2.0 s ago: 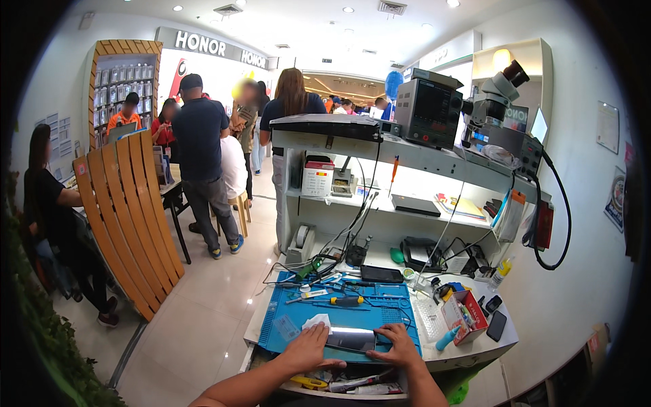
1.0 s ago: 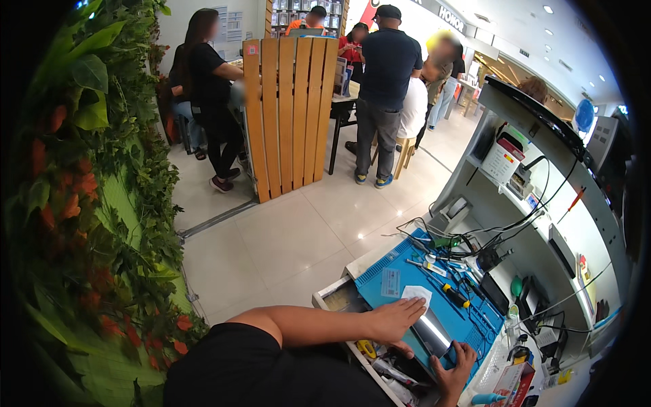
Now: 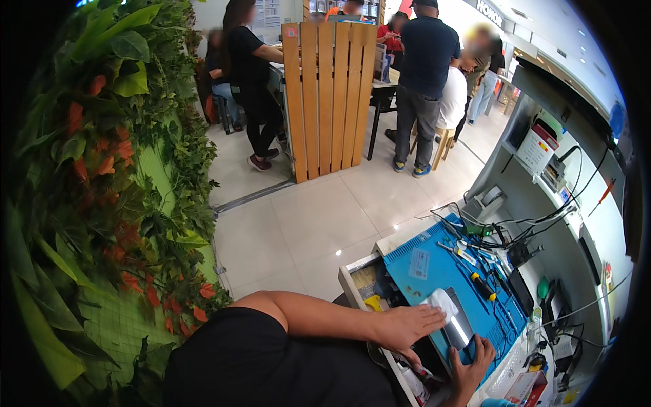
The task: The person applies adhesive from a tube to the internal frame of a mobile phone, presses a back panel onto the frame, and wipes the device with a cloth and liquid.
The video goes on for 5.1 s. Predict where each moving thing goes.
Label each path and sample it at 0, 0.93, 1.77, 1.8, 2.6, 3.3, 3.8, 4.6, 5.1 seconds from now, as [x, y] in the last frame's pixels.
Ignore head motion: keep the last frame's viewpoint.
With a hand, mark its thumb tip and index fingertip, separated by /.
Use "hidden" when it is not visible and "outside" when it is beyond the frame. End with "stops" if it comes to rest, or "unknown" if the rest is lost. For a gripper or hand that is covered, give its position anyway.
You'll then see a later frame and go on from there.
white cleaning cloth: [439, 304] [449, 332] [455, 340] [456, 342] [447, 299] [448, 295] [452, 295] [443, 290] [453, 282]
left hand: [415, 365]/[444, 316] [420, 368]/[450, 318] [423, 383]/[456, 335] [422, 381]/[455, 333] [425, 340]/[439, 286] [439, 321]/[441, 284] [442, 307]/[450, 281] [441, 288]/[444, 279] [447, 279]/[448, 276]

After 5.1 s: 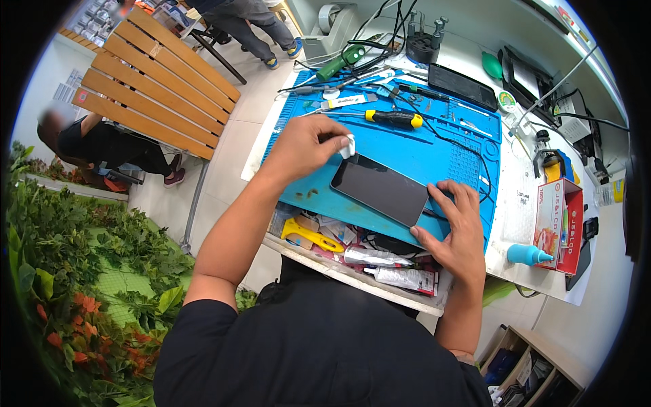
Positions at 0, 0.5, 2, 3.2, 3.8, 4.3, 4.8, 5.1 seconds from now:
white cleaning cloth: [348, 147] [376, 161] [442, 166] stops
left hand: [345, 145]/[346, 139] [363, 172]/[379, 163] [400, 221]/[430, 196] [333, 197]/[317, 152] [347, 200]/[379, 158] [354, 212]/[379, 156] [393, 251]/[392, 188] [381, 221]/[363, 162]
right hand: [418, 232]/[434, 190] [418, 230]/[433, 191] [415, 229]/[433, 191] [406, 239]/[439, 181] [412, 230]/[434, 189] [411, 232]/[434, 189] stops

